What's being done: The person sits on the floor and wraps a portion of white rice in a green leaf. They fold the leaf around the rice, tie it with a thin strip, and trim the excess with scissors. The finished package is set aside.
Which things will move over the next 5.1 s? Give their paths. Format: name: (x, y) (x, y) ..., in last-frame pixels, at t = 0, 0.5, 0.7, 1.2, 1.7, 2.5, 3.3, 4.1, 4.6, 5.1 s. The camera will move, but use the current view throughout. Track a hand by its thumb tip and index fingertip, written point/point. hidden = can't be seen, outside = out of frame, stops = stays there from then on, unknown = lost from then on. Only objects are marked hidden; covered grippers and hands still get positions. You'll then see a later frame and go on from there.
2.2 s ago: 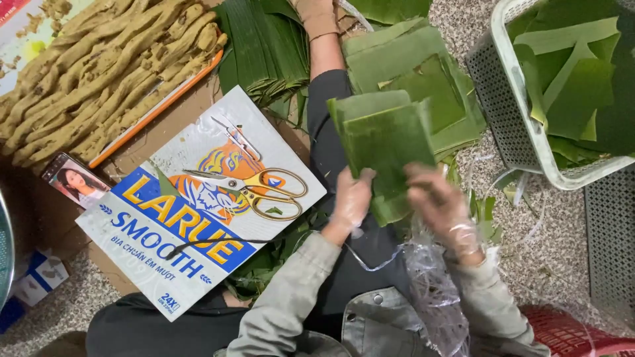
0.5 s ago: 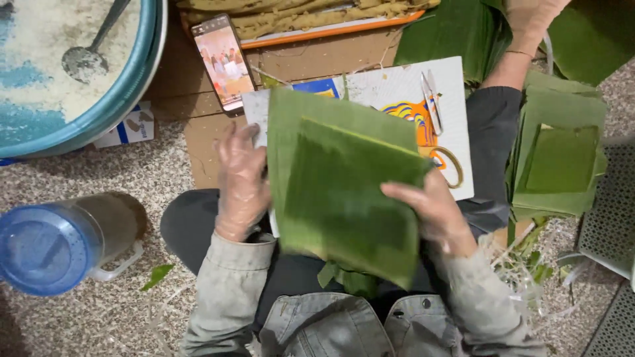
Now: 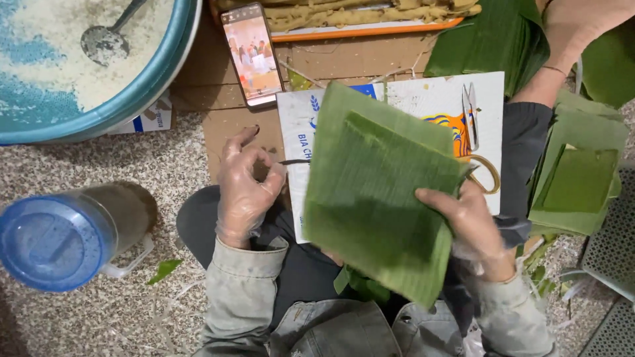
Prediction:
stacked banana leaf wrapper: (382, 193) (368, 183) (369, 183) (354, 172) (357, 179) (396, 182) (389, 187) stops
long metal spoon: (117, 28) (117, 28) (117, 28) (117, 28) (117, 28) (117, 28) (173, 50) (148, 67) (159, 47) (279, 57)
left hand: (278, 169)/(269, 169) (360, 197)/(372, 182) (365, 200)/(375, 186) (365, 196)/(375, 183) (367, 197)/(375, 184) (370, 213)/(371, 195) (273, 110)/(283, 106) (271, 113)/(282, 114) (272, 113)/(284, 110) (273, 120)/(276, 116)
right hand: (412, 196)/(415, 184) (513, 164)/(506, 140) (494, 208)/(490, 216) (404, 252)/(401, 226) (447, 202)/(438, 196) (490, 101)/(482, 87) (193, 20)/(196, 5) (141, 82)/(120, 75) (136, 10)/(131, 6) (337, 16)/(326, 8)

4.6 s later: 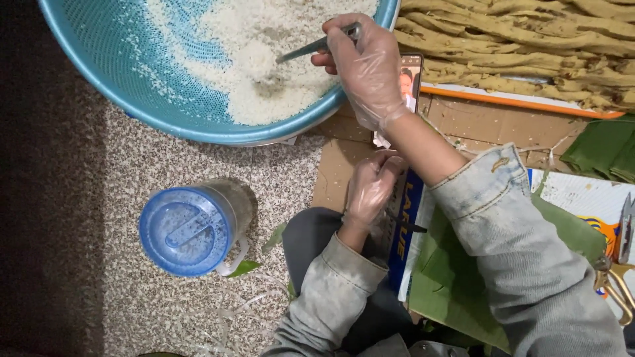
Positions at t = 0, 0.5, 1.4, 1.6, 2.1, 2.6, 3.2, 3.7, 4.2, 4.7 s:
long metal spoon: (298, 54) (424, 111) (537, 289) (545, 190) outside stops
piece of yellow filling: hidden hidden hidden hidden hidden outside outside (605, 154) (510, 266) (509, 267)
left hand: (396, 162)/(403, 158) (382, 160)/(384, 156) (404, 162)/(407, 158) (403, 162)/(407, 157) (397, 158)/(402, 157) (412, 158)/(416, 157) (413, 157)/(417, 155) (408, 162)/(415, 158) (409, 160)/(411, 162) (398, 165)/(404, 163)
right hand: (330, 34)/(324, 28) (573, 133)/(559, 118) outside outside outside/(514, 3) outside outside outside (545, 258)/(534, 239) (466, 104)/(471, 78)

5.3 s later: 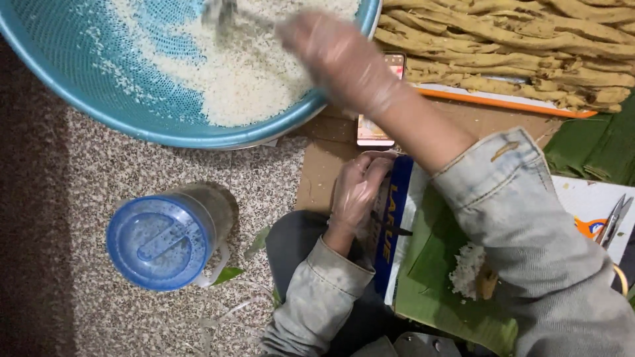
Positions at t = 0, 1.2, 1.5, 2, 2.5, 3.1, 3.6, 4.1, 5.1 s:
stacked banana leaf wrapper: (446, 263) (446, 263) (446, 263) (446, 263) (446, 263) (446, 263) (446, 263) (446, 263) (458, 250)
long metal spoon: (250, 19) (285, 56) (296, 47) (506, 213) (501, 301) (512, 280) (481, 136) (312, 59) (312, 59)
left hand: (385, 163)/(394, 160) (384, 162)/(387, 160) (379, 162)/(387, 160) (392, 191)/(396, 177) (476, 277)/(486, 275) (473, 261)/(497, 258) (473, 264)/(485, 264) (456, 254)/(473, 252) (426, 262)/(402, 254)
right hand: (309, 30)/(282, 24) (321, 46)/(311, 40) (352, 40)/(338, 33) outside outside outside (632, 200)/(619, 190) (507, 168)/(493, 144) (509, 290)/(519, 291)

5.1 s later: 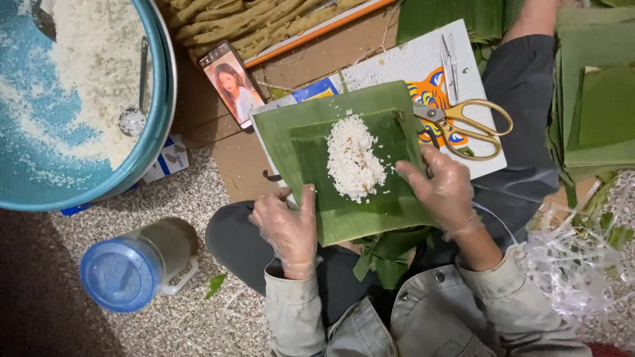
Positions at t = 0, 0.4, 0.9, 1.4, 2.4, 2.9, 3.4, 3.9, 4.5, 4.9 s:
stacked banana leaf wrapper: (345, 162) (352, 164) (350, 170) (348, 176) (350, 171) (352, 166) (357, 160) (349, 159) (345, 126) (349, 145)
thin dark tying strip: (273, 177) (273, 177) (273, 177) (273, 177) (273, 177) (273, 177) (273, 177) (273, 177) (281, 177) (335, 159)
left hand: (315, 187)/(291, 193) (313, 188)/(306, 200) (339, 179)/(328, 181) (338, 169)/(332, 168) (339, 186)/(335, 177) (352, 175)/(329, 167) (371, 182)/(342, 170) (364, 179)/(334, 166) (370, 183)/(344, 165) (364, 171)/(343, 165)
right hand: (399, 167)/(413, 164) (403, 171)/(414, 168) (378, 174)/(373, 156) (364, 185)/(347, 168) (356, 181)/(343, 160) (360, 186)/(348, 157) (371, 169)/(378, 165) (404, 246)/(413, 244) (305, 168)/(307, 167) (340, 150)/(349, 146)

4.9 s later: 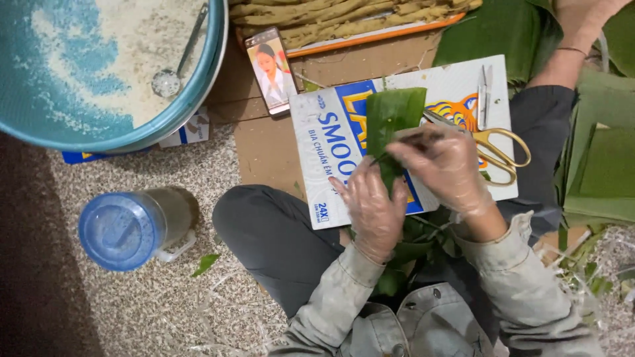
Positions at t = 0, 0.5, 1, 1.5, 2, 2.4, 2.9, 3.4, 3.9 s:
stacked banana leaf wrapper: (390, 149) (392, 155) (391, 150) (393, 143) (391, 147) (393, 148) (394, 155) (392, 167) (384, 172)
thin dark tying strip: (387, 154) (401, 149) (394, 155) (388, 169) (384, 171) (397, 170) (402, 172) (387, 174) (383, 175)
left hand: (400, 176)/(381, 166) (398, 178)/(379, 165) (391, 179)/(381, 165) (394, 183)/(380, 164) (388, 172)/(380, 163) (399, 181)/(384, 170) (392, 176)/(386, 171) (373, 185)/(372, 188) (368, 179)/(364, 184)
right hand: (389, 148)/(397, 147) (411, 178)/(404, 179) (405, 177)/(394, 169) (386, 162)/(387, 155) (390, 176)/(390, 164) (398, 165)/(398, 176) (402, 167)/(401, 176) (401, 160)/(402, 156) (398, 175)/(408, 178)

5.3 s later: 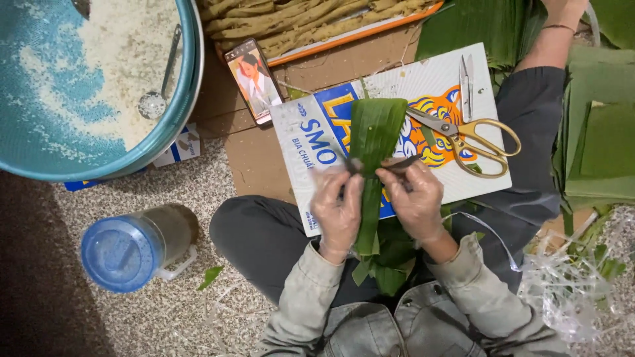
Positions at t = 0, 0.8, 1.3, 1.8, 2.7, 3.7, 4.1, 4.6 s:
stacked banana leaf wrapper: (372, 171) (370, 172) (372, 172) (372, 171) (374, 172) (401, 235) (402, 220) (424, 215)
gold-handled scissors: (461, 136) (461, 136) (461, 136) (461, 136) (461, 136) (452, 180) (497, 234) (476, 226)
left hand: (359, 175)/(354, 174) (354, 179)/(368, 175) (355, 177)/(366, 176) (378, 181)/(365, 190) (383, 204)/(354, 170) (406, 230)/(402, 202) (404, 235)/(407, 186) (431, 233)/(429, 206)
right hand: (380, 172)/(384, 169) (370, 166)/(379, 161) (369, 187)/(373, 180) (383, 176)/(379, 175) (358, 133)/(372, 95) (473, 211)/(460, 187) (496, 291)/(478, 207) (468, 250)/(500, 213)

